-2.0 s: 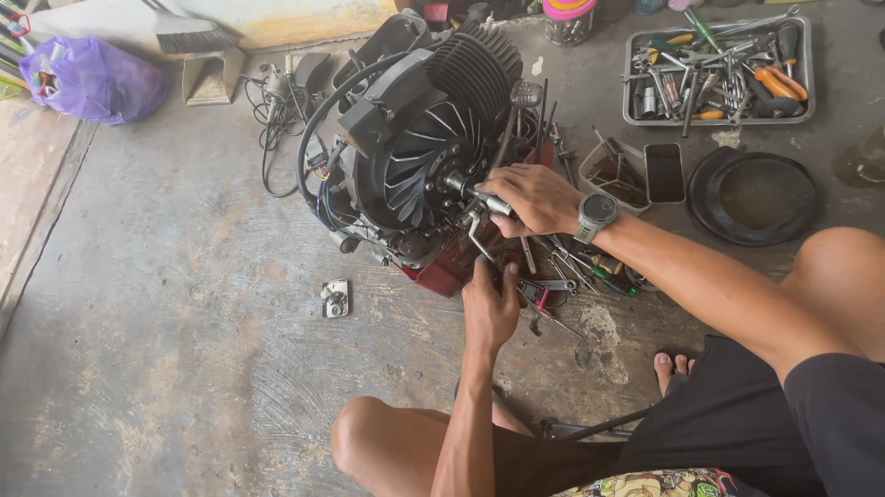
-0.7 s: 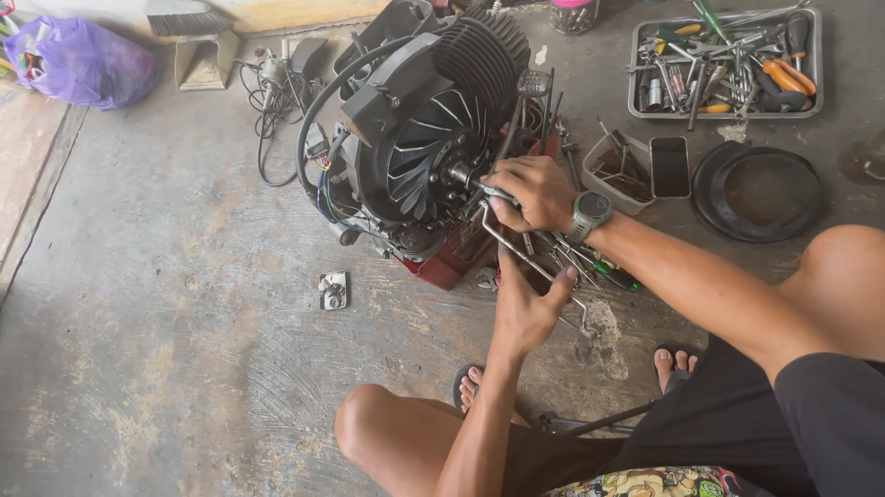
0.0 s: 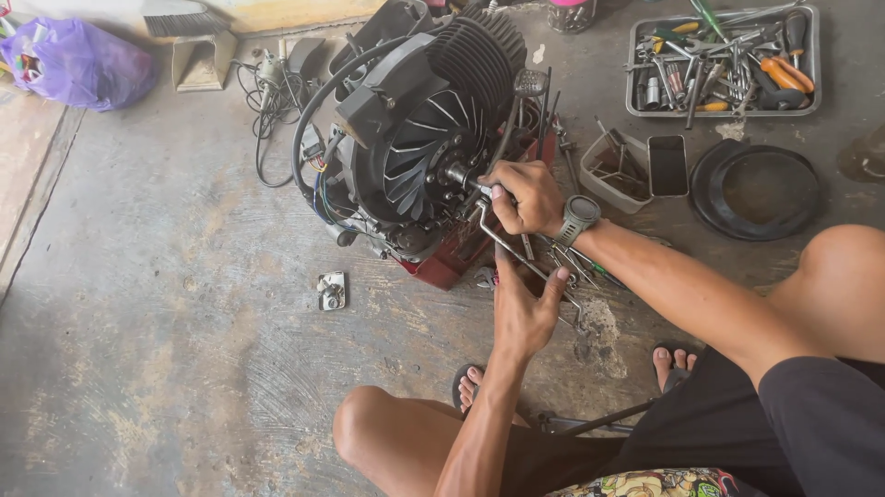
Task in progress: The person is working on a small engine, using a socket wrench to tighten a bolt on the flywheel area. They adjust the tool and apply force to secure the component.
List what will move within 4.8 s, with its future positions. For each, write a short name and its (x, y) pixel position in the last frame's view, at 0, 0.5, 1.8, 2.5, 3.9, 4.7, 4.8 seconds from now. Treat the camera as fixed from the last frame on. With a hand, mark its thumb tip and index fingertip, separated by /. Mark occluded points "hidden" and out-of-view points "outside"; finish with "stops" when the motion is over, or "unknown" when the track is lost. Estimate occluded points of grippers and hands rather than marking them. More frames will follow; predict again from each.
offset ring wrench: (528, 265) (524, 263) (494, 253) (493, 293) hidden hidden hidden
left hand: (566, 269)/(504, 238) (555, 268)/(501, 236) (517, 258)/(497, 249) (497, 281)/(494, 288) (500, 254)/(508, 256) (514, 248)/(519, 250) (520, 243)/(525, 246)
right hand: (494, 187)/(485, 187) (494, 185)/(484, 187) (490, 203)/(486, 187) (499, 213)/(497, 180) (603, 239)/(608, 240) (619, 187)/(632, 187) (630, 180)/(643, 182)

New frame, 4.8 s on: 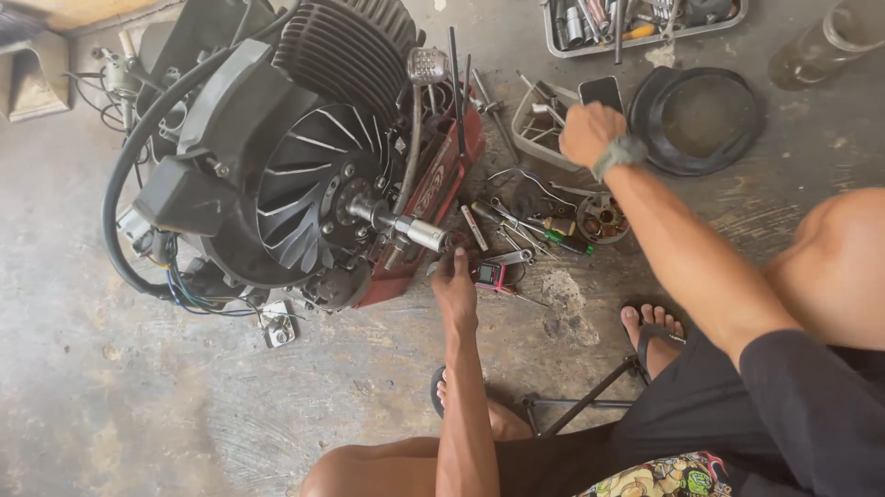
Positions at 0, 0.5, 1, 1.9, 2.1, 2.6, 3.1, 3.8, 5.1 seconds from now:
chrome socket tool on a dark shaft: (418, 231) (418, 231) (418, 231) (418, 231) (402, 224) (401, 216) (409, 222) stops
Y-shaped socket wrench: (564, 119) (541, 112) hidden hidden hidden (541, 119) stops
left hand: (458, 250)/(466, 250) (455, 251)/(462, 252) (452, 248)/(460, 252) (385, 253)/(402, 247) (350, 259)/(371, 247) (349, 244)/(329, 220) (366, 225)/(354, 194) (351, 221)/(354, 205) (347, 221)/(348, 206)
right hand: (564, 142)/(578, 141) (523, 121)/(537, 126) (502, 145)/(506, 126) (473, 135)/(477, 152) (413, 254)/(408, 188) (390, 260)/(386, 203) (368, 272)/(394, 204) (403, 241)/(424, 220) (415, 251)/(432, 225)

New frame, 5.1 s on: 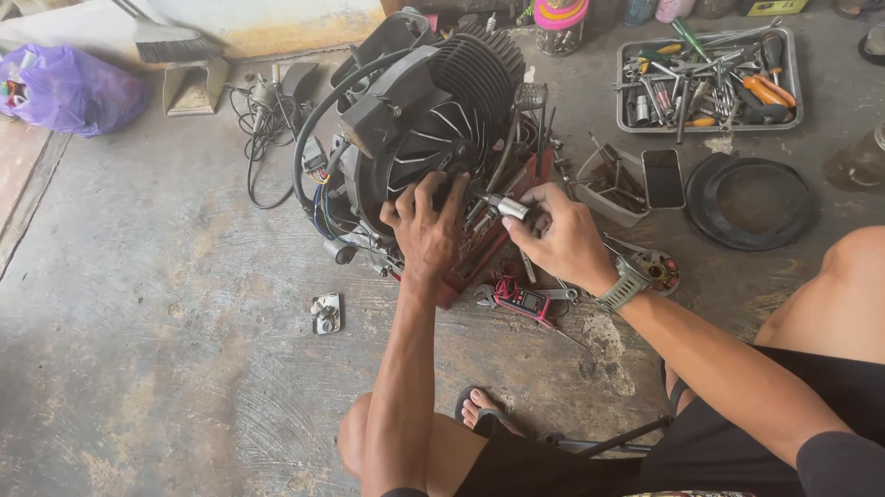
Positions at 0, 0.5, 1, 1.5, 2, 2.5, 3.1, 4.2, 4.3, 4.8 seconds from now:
right hand: (511, 221)/(527, 206) (513, 214)/(519, 233) (510, 214)/(518, 216) (510, 224)/(521, 208) (517, 219)/(525, 215) (509, 224)/(527, 204) (509, 229)/(524, 205) (514, 215)/(527, 220) (507, 222)/(526, 204) (516, 216)/(529, 230)

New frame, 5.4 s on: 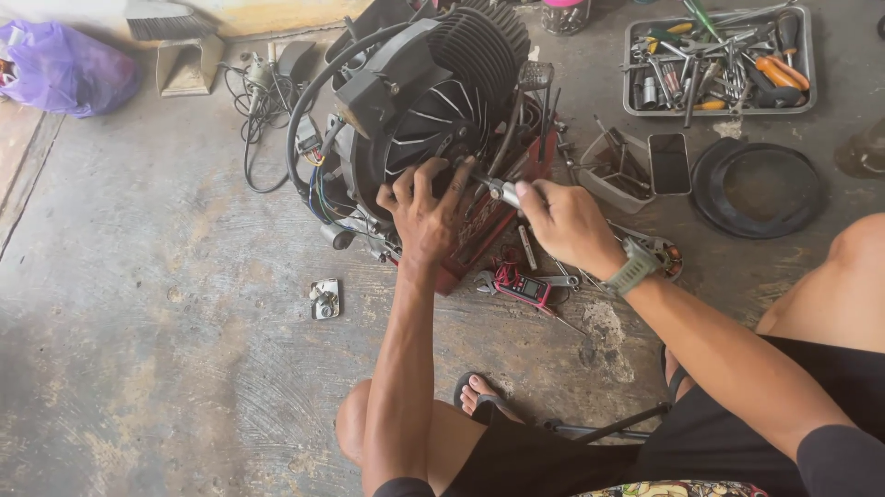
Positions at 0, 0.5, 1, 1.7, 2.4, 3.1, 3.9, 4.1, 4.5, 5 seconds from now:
right hand: (519, 191)/(529, 218) (510, 208)/(528, 190) (519, 194)/(524, 223) (511, 197)/(526, 202) (506, 210)/(525, 192) (507, 200)/(522, 213) (505, 203)/(521, 199) (507, 201)/(522, 205) (499, 212)/(507, 161) (501, 210)/(503, 168)

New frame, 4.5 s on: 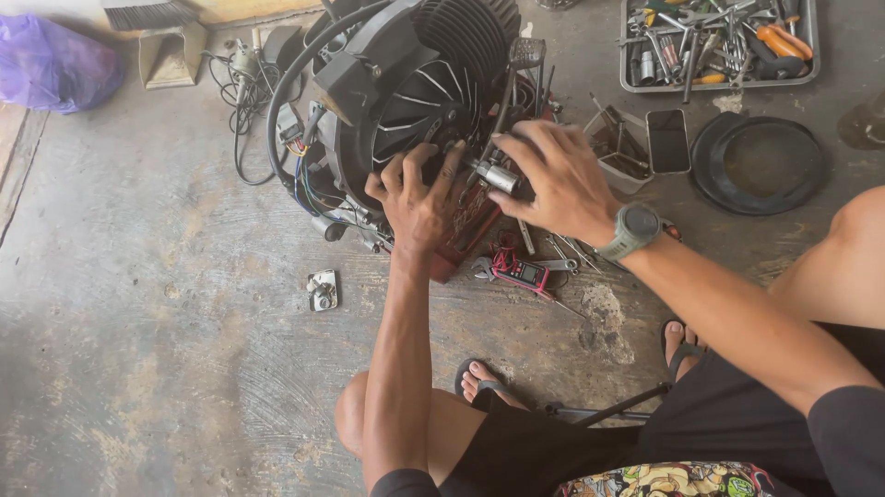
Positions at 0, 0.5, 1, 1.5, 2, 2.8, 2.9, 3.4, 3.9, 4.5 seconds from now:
right hand: (491, 196)/(497, 142) (493, 194)/(494, 150) (495, 199)/(486, 145) (491, 194)/(486, 157) (481, 186)/(477, 153) (524, 248)/(520, 241) (528, 248)/(523, 243) (536, 245)/(530, 243) (547, 207)/(544, 203) (557, 183)/(551, 182)

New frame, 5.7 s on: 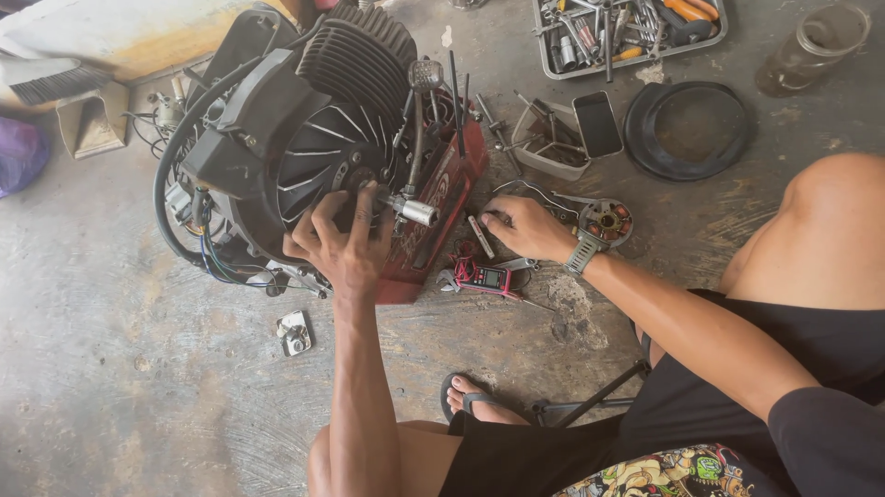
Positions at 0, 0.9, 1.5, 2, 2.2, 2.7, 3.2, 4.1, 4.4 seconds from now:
Y-shaped socket wrench: (550, 127) (550, 127) (550, 127) (550, 127) (553, 128) (545, 131) (537, 121) (502, 116) (493, 129)
right hand: (488, 219)/(485, 218) (551, 70)/(542, 72) (542, 95)/(538, 98) (557, 128)/(551, 125) (555, 142)/(549, 131) (553, 131)/(549, 126) (539, 113)/(543, 108) (520, 74)/(495, 38) (510, 75)/(489, 53)

